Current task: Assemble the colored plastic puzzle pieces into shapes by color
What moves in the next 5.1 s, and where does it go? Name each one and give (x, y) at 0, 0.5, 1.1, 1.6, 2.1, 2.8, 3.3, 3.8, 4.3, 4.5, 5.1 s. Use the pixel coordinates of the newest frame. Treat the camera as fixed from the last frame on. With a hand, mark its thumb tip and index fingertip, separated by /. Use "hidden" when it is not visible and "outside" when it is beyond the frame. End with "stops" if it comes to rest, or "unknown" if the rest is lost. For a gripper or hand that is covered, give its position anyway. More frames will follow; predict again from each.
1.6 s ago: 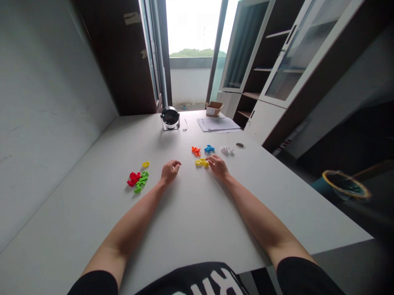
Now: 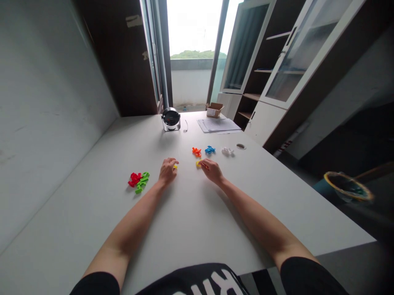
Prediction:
yellow plastic puzzle piece: (175, 167) (181, 169) (192, 170) stops
left hand: (174, 169)/(180, 164) (180, 172)/(184, 167) (190, 169)/(191, 171) (190, 168)/(192, 171) (189, 173)/(191, 168) (188, 168)/(189, 176) (188, 167)/(189, 175) (190, 170)/(190, 173) (188, 167)/(188, 176) (188, 167)/(188, 177) (190, 172)/(192, 168)
right hand: (202, 164)/(199, 166) (198, 168)/(194, 169) (194, 172)/(191, 168) (193, 173)/(191, 169) (194, 172)/(193, 168) (194, 172)/(192, 170) (192, 174)/(192, 171) (192, 174)/(194, 172) (193, 173)/(191, 170) (193, 173)/(192, 170) (193, 173)/(196, 172)

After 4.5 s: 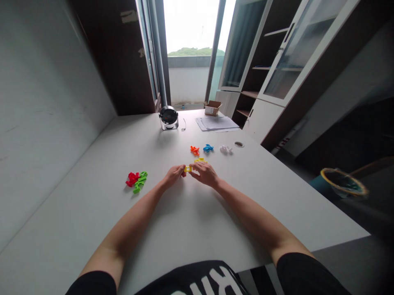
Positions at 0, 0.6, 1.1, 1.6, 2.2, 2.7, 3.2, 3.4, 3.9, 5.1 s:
yellow plastic puzzle piece: (188, 170) (190, 168) (189, 167) (189, 168) (188, 168) (188, 169) (189, 168) (190, 168) (190, 167) (203, 163)
left hand: (185, 165)/(186, 175) (188, 171)/(190, 167) (187, 168)/(188, 171) (186, 167)/(187, 174) (185, 166)/(187, 174) (185, 165)/(187, 174) (190, 173)/(191, 168) (190, 172)/(191, 170) (188, 169)/(190, 175) (186, 168)/(188, 175)
right hand: (190, 172)/(190, 169) (191, 172)/(194, 170) (191, 171)/(191, 167) (192, 170)/(192, 168) (192, 171)/(191, 167) (191, 171)/(191, 167) (191, 172)/(193, 169) (191, 171)/(193, 169) (192, 170)/(190, 166) (203, 165)/(203, 162)

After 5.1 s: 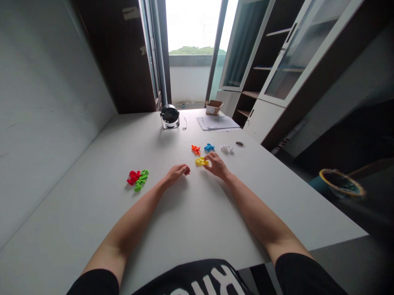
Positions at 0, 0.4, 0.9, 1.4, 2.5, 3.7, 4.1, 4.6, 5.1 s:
green plastic puzzle piece: (145, 174) (145, 174) (145, 174) (145, 174) hidden (166, 160) (170, 163) (181, 168) (185, 169)
bunch of red puzzle pieces: (134, 177) (134, 177) (134, 177) (134, 177) (134, 177) (155, 156) stops
left hand: (188, 167)/(190, 174) (188, 168)/(190, 174) (188, 168)/(190, 174) (189, 169)/(190, 174) (171, 171)/(171, 169) (171, 160)/(171, 157) (174, 162)/(177, 161) (181, 170)/(182, 167) (185, 169)/(183, 170)
right hand: (204, 165)/(205, 161) (203, 166)/(203, 162) (204, 166)/(202, 163) (206, 167)/(203, 162) (205, 162)/(203, 159) (187, 173)/(185, 176) (189, 171)/(187, 172) (191, 168)/(189, 167) (189, 172)/(185, 169)

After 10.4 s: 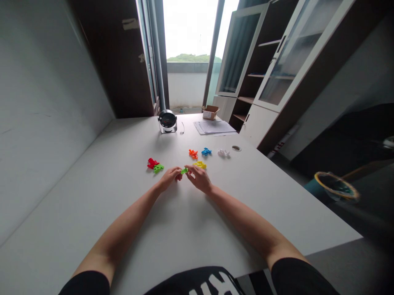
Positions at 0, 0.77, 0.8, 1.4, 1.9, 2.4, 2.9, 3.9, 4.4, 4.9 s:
green plastic puzzle piece: (184, 171) (195, 162) (199, 159) (212, 162) stops
red plastic puzzle piece: hidden hidden hidden (150, 163) (147, 164) (146, 161) (172, 165) (184, 173) stops
left hand: (181, 171)/(183, 176) (179, 169)/(181, 173) (177, 168)/(179, 172) (143, 164)/(147, 157) (143, 166)/(146, 160) (148, 162)/(149, 160) (175, 165)/(171, 166) (185, 173)/(184, 171) (185, 173)/(186, 174) (186, 174)/(188, 175)
right hand: (187, 173)/(184, 168) (198, 165)/(197, 161) (201, 163)/(201, 160) (212, 163)/(214, 160) (212, 161)/(213, 158) (212, 160)/(211, 158) (205, 162)/(203, 161) (189, 176)/(185, 173) stops

